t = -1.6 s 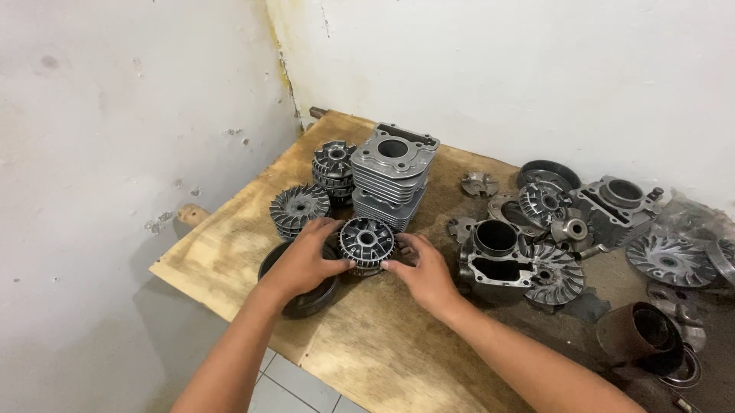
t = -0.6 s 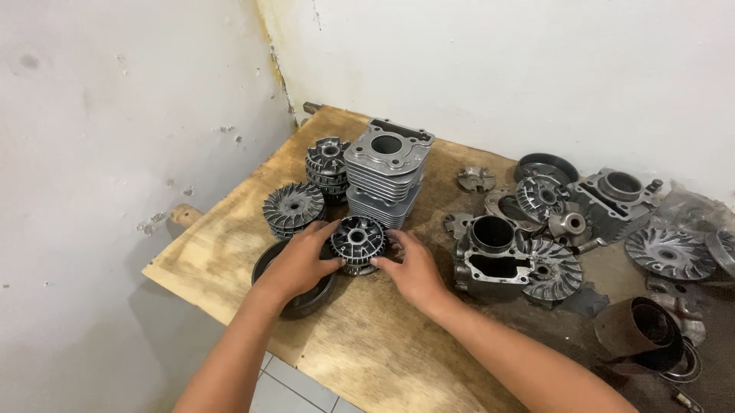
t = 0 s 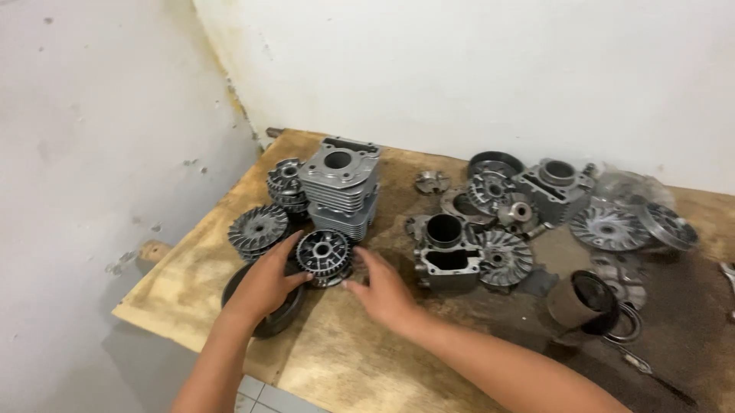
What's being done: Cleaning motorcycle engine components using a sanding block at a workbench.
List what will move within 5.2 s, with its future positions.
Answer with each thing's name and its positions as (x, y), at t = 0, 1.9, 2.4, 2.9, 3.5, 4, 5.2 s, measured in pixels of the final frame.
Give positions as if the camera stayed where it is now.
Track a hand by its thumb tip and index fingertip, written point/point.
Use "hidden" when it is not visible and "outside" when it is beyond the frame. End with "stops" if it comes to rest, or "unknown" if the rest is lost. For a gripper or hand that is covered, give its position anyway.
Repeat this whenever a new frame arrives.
smooth-rimmed metal variator pulley: (668, 226) (668, 226) (668, 226) (670, 241) (664, 241) (694, 229) (521, 309)
brown sandpaper roll: (581, 303) (581, 303) (581, 303) (581, 303) (581, 303) (581, 303) (638, 308)

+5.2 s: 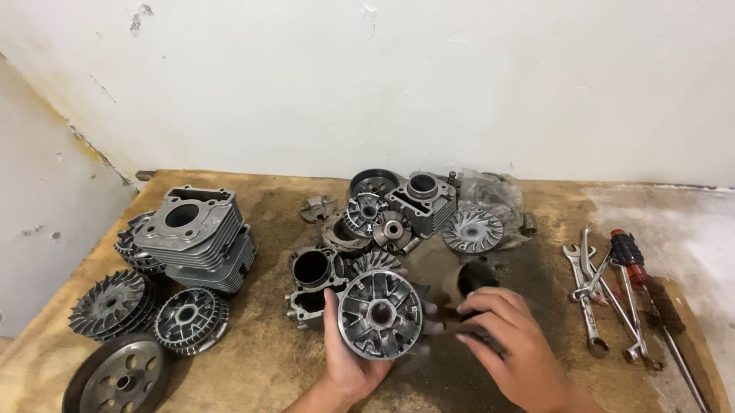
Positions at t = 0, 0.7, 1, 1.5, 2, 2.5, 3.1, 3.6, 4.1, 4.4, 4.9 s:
smooth-rimmed metal variator pulley: (380, 314) (415, 336) (423, 346) (422, 343) (423, 346) (427, 355) (428, 351) (425, 345) (420, 355) (427, 345) (419, 351)
brown sandpaper roll: (478, 289) (501, 276) (496, 281) (490, 286) (493, 290) (497, 295) (484, 297) (498, 284) (477, 307) (513, 282) (490, 308)
left hand: (325, 288)/(402, 275) (371, 308)/(428, 299) (383, 327)/(430, 317) (389, 334)/(425, 306) (398, 338)/(433, 314) (398, 336)/(438, 328) (397, 323)/(442, 329) (393, 321)/(441, 316) (396, 329)/(435, 325) (392, 324)/(438, 318) (395, 323)/(437, 324)
right hand: (461, 343)/(463, 326) (461, 330)/(454, 315) (452, 343)/(437, 320) (449, 348)/(434, 323) (441, 357)/(427, 336) (450, 352)/(435, 333) (443, 344)/(432, 330) (447, 345)/(434, 323) (432, 348)/(421, 334) (460, 338)/(442, 315) (434, 360)/(418, 342)

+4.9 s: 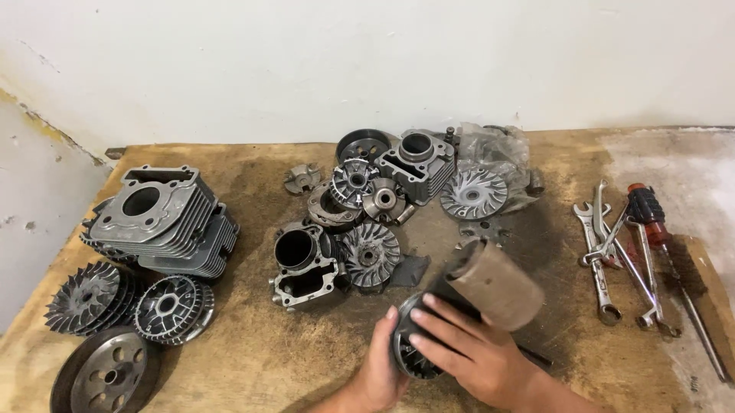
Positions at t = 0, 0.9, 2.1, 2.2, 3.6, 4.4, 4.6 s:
brown sandpaper roll: (495, 287) (521, 281) (476, 316) (487, 288) (485, 291) (518, 276) (519, 281)
left hand: (390, 313)/(437, 309) (384, 312)/(438, 296) (394, 320)/(438, 307) (394, 322)/(435, 294) (386, 313)/(438, 314) (377, 313)/(427, 292) (375, 314)/(427, 297)
right hand: (434, 354)/(415, 336) (461, 326)/(440, 304) (423, 339)/(413, 324) (455, 318)/(434, 298) (441, 330)/(431, 314) (472, 323)/(459, 297) (471, 325)/(464, 298)

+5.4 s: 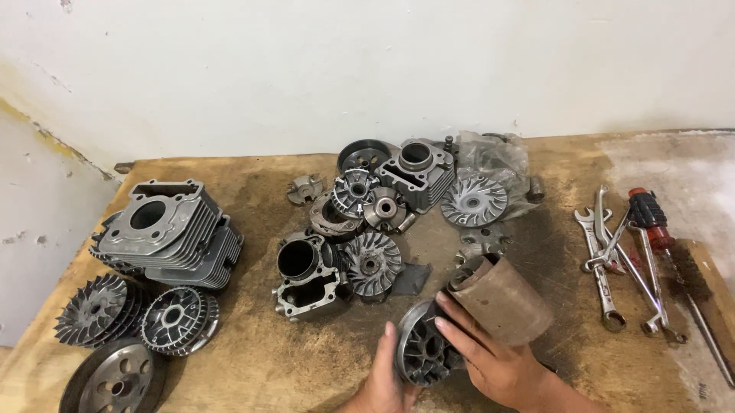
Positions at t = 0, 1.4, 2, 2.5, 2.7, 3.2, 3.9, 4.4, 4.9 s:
brown sandpaper roll: (501, 301) (499, 287) (466, 305) (494, 251) (492, 280) (483, 297) (494, 294) (527, 262) (528, 296)
left hand: (388, 323)/(440, 310) (390, 323)/(437, 302) (401, 331)/(436, 303) (388, 319)/(432, 288) (390, 319)/(443, 308) (399, 328)/(441, 314) (393, 327)/(436, 306) (376, 323)/(424, 294) (375, 317)/(427, 300)
right hand: (461, 346)/(438, 323) (458, 335)/(439, 318) (436, 339)/(414, 331) (461, 325)/(442, 299) (446, 329)/(428, 314) (426, 341)/(412, 317) (446, 335)/(424, 317) (465, 319)/(448, 294) (462, 336)/(442, 319)

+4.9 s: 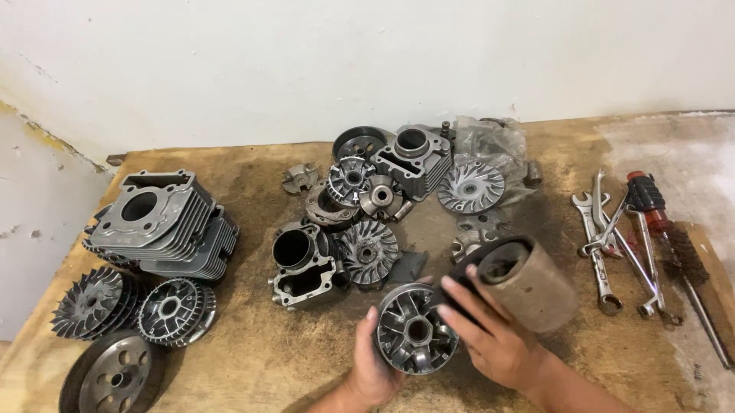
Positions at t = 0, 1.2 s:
brown sandpaper roll: (525, 285) (510, 272)
left hand: (371, 308)/(423, 291) (365, 294)/(424, 287)

